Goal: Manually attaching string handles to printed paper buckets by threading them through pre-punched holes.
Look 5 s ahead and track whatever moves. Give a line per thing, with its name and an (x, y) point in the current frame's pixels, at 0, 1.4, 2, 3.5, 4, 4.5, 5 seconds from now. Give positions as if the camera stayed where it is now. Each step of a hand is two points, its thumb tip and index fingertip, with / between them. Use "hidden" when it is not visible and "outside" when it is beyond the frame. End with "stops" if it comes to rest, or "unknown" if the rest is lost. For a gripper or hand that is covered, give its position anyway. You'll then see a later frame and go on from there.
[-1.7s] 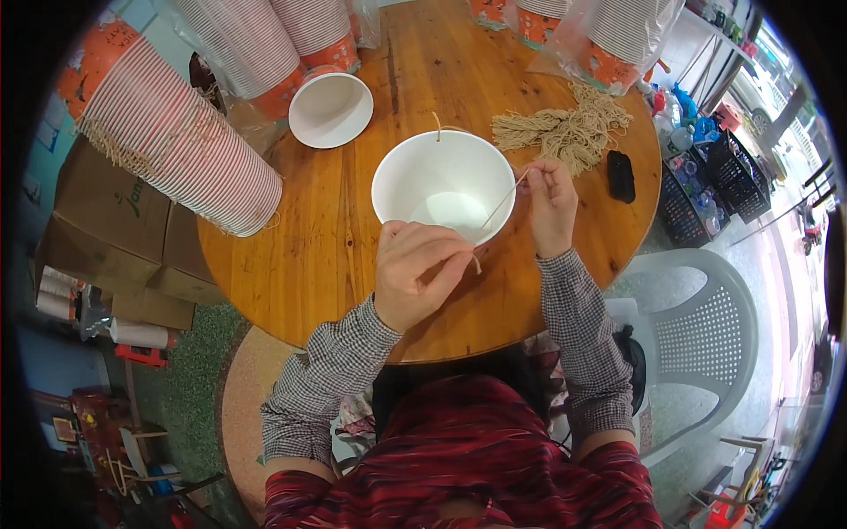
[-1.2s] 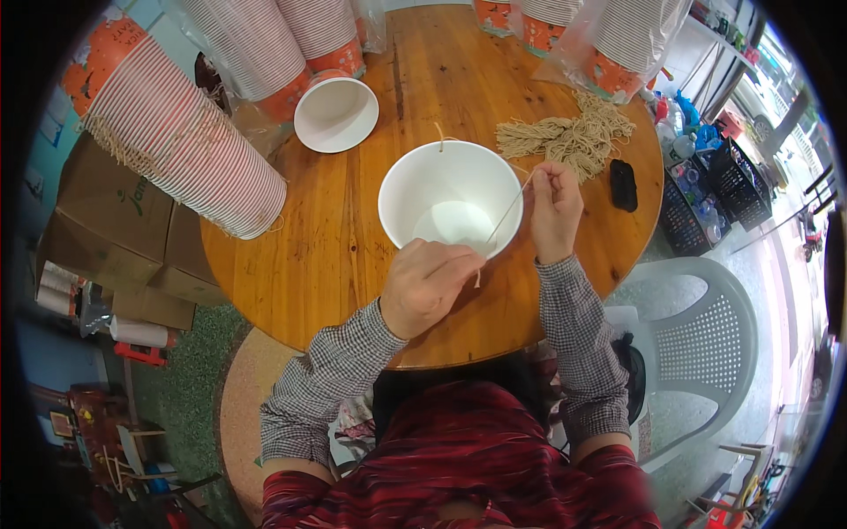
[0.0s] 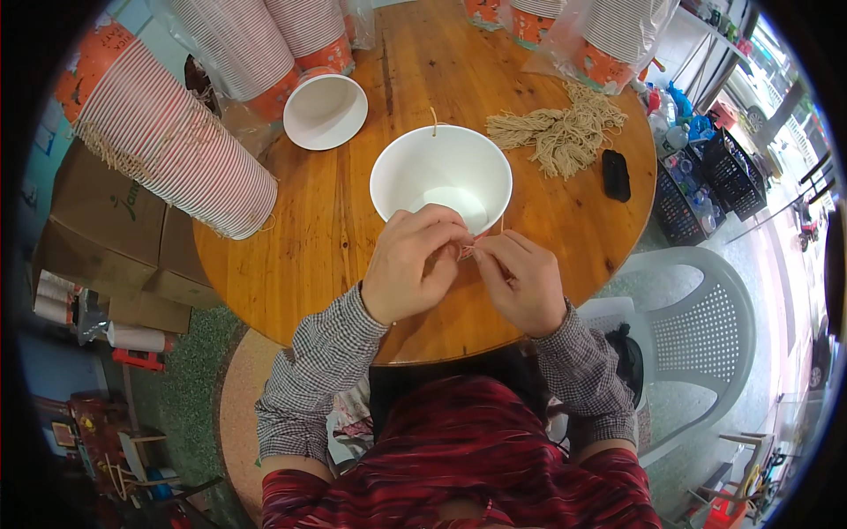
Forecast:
orange printed paper bucket: (441, 183) (413, 169) (109, 57) (89, 74) (94, 73) (96, 64) (96, 64)
beige string handle: (492, 235) (416, 202) hidden hidden hidden hidden hidden
left hand: (454, 248)/(465, 237) (359, 205)/(358, 191) unknown
right hand: (483, 255)/(482, 248) (498, 241)/(480, 206) (457, 214)/(448, 203) (460, 222)/(450, 213) (455, 227)/(447, 219) (344, 417)/(310, 400) (216, 527)/(191, 506)

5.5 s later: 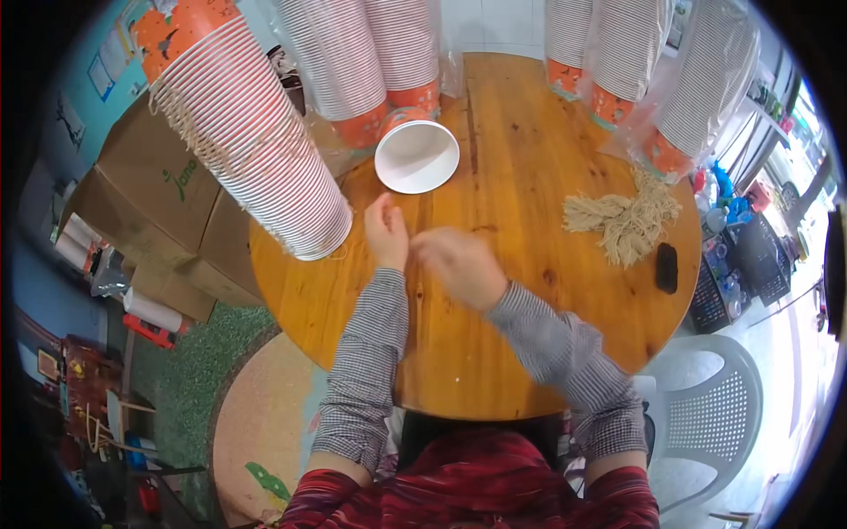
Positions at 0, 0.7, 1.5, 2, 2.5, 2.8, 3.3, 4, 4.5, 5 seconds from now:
orange printed paper bucket: (417, 156) (442, 162) (473, 175) (464, 186) (434, 171) (466, 188) (458, 174) (440, 188) (502, 190) (557, 175)
short nested stack of orange paper buckets: (408, 118) (434, 121) (458, 129) (466, 126) stops
left hand: (397, 206)/(390, 195) (408, 186)/(400, 187) (439, 202)/(431, 196) (426, 218)/(417, 190) (411, 209)/(403, 198) (432, 230)/(420, 220) (439, 222)/(426, 211) (423, 224)/(420, 218) (442, 228)/(423, 211) (516, 237)/(490, 194)
right hand: (429, 251)/(419, 242) (489, 175)/(499, 167) (514, 188)/(520, 171) (496, 212)/(508, 167) (608, 220)/(609, 219) (592, 229)/(595, 226) (590, 225)/(591, 224) (594, 224)/(595, 228) (587, 230)/(587, 228) (588, 228)/(589, 225)

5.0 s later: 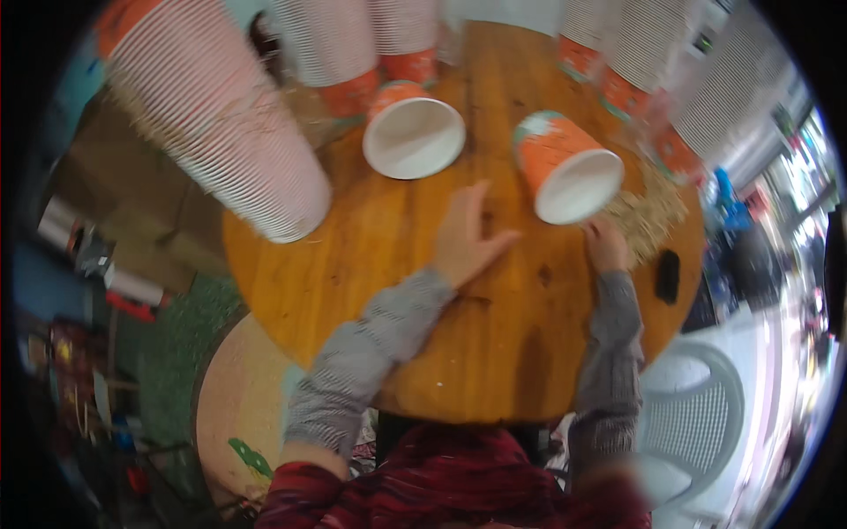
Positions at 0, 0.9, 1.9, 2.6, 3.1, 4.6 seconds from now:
orange printed paper bucket: (566, 168) (455, 187) (428, 190) (428, 190) (428, 190) (464, 192)
beige string handle: hidden hidden (541, 251) (545, 253) (547, 252) (565, 239)
left hand: (513, 232)/(488, 181) (418, 212)/(397, 189) (478, 263)/(484, 281) (473, 265)/(472, 269) (469, 264)/(469, 261) (459, 261)/(462, 236)
right hand: (589, 224)/(590, 220) (572, 221)/(573, 221) (484, 274)/(484, 265) unknown

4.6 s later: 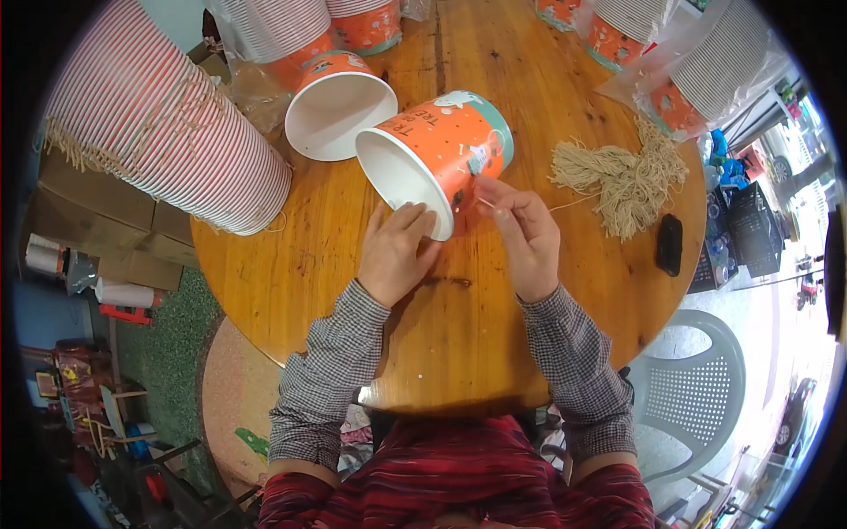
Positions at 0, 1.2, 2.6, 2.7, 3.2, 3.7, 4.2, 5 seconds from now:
orange printed paper bucket: (434, 156) (430, 158) (427, 167) (422, 166) (382, 159) (401, 159) (405, 161) (407, 166)
beige string handle: (556, 208) (537, 215) (533, 214) (533, 218) (512, 219) (529, 215) (528, 216) (494, 234)
left hand: (434, 235)/(435, 207) (455, 240)/(449, 233) (451, 229)/(455, 221) (444, 225)/(450, 218) (443, 225)/(445, 212) (452, 230)/(453, 221) (447, 228)/(456, 221) (449, 233)/(461, 232)
right hand: (501, 208)/(494, 204) (475, 225)/(476, 221) (471, 233)/(476, 221) (466, 235)/(474, 218) (461, 255)/(454, 241) (476, 234)/(474, 223) (481, 237)/(473, 223) (478, 242)/(474, 228)

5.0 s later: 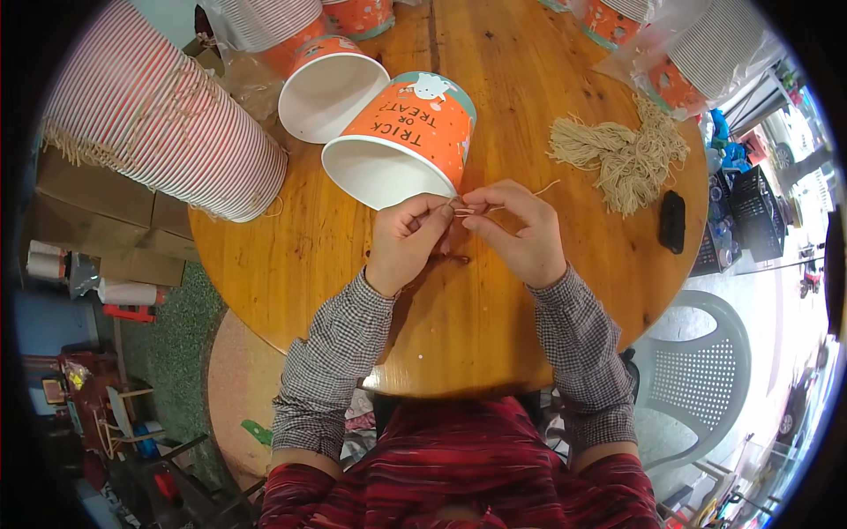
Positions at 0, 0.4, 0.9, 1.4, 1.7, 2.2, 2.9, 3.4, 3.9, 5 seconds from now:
orange printed paper bucket: (401, 142) (391, 139) (394, 138) (407, 139) (402, 139) (390, 138) (407, 141) (399, 140) (398, 138) (377, 133)
beige string handle: (492, 208) (484, 198) (463, 205) (462, 207) (458, 215) (459, 213) (460, 215) (459, 214) (464, 214) (463, 200)
left hand: (447, 208)/(459, 207) (447, 203)/(452, 200) (452, 209)/(461, 209) (449, 210)/(458, 209) (445, 209)/(447, 203) (451, 219)/(454, 212) (442, 209)/(452, 210) (446, 215)/(459, 213) (451, 219)/(458, 213) (475, 226)/(486, 232)
right hand: (476, 216)/(471, 201) (504, 193)/(507, 191) (470, 212)/(468, 203) (468, 216)/(468, 206) (468, 224)/(471, 218) (475, 223)/(477, 218) (473, 219)/(470, 205) (469, 219)/(469, 209) (476, 215)/(479, 213) (490, 205)/(497, 201)

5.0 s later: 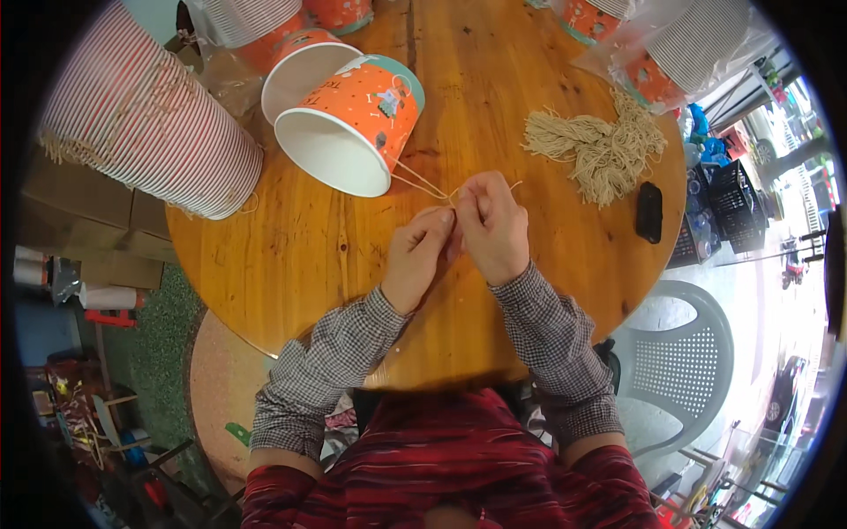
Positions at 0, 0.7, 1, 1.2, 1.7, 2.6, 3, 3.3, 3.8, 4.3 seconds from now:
orange printed paper bucket: (351, 126) (361, 128) (356, 132) (358, 131) (382, 124) (432, 162) (370, 205) (373, 234) stops
beige string handle: (437, 192) (425, 193) (427, 197) (428, 197) (443, 287) (494, 249) (491, 144) (485, 211) (478, 234) (495, 256)
left hand: (449, 217)/(460, 224) (433, 202)/(445, 213) (431, 205)/(445, 209) (423, 197)/(437, 203) (411, 178)/(422, 183) (364, 148)/(366, 146) (332, 140)/(336, 130) (399, 129)/(401, 133) (481, 211)/(442, 240) (478, 252)/(469, 255)
right hand: (464, 195)/(471, 192) (450, 214)/(458, 208) (449, 212)/(457, 208) (444, 225)/(450, 225) (467, 341)/(468, 339) (598, 300)/(579, 284) (669, 168)/(657, 161) (540, 192)/(535, 187) (511, 252)/(509, 244) (510, 257)/(505, 248)

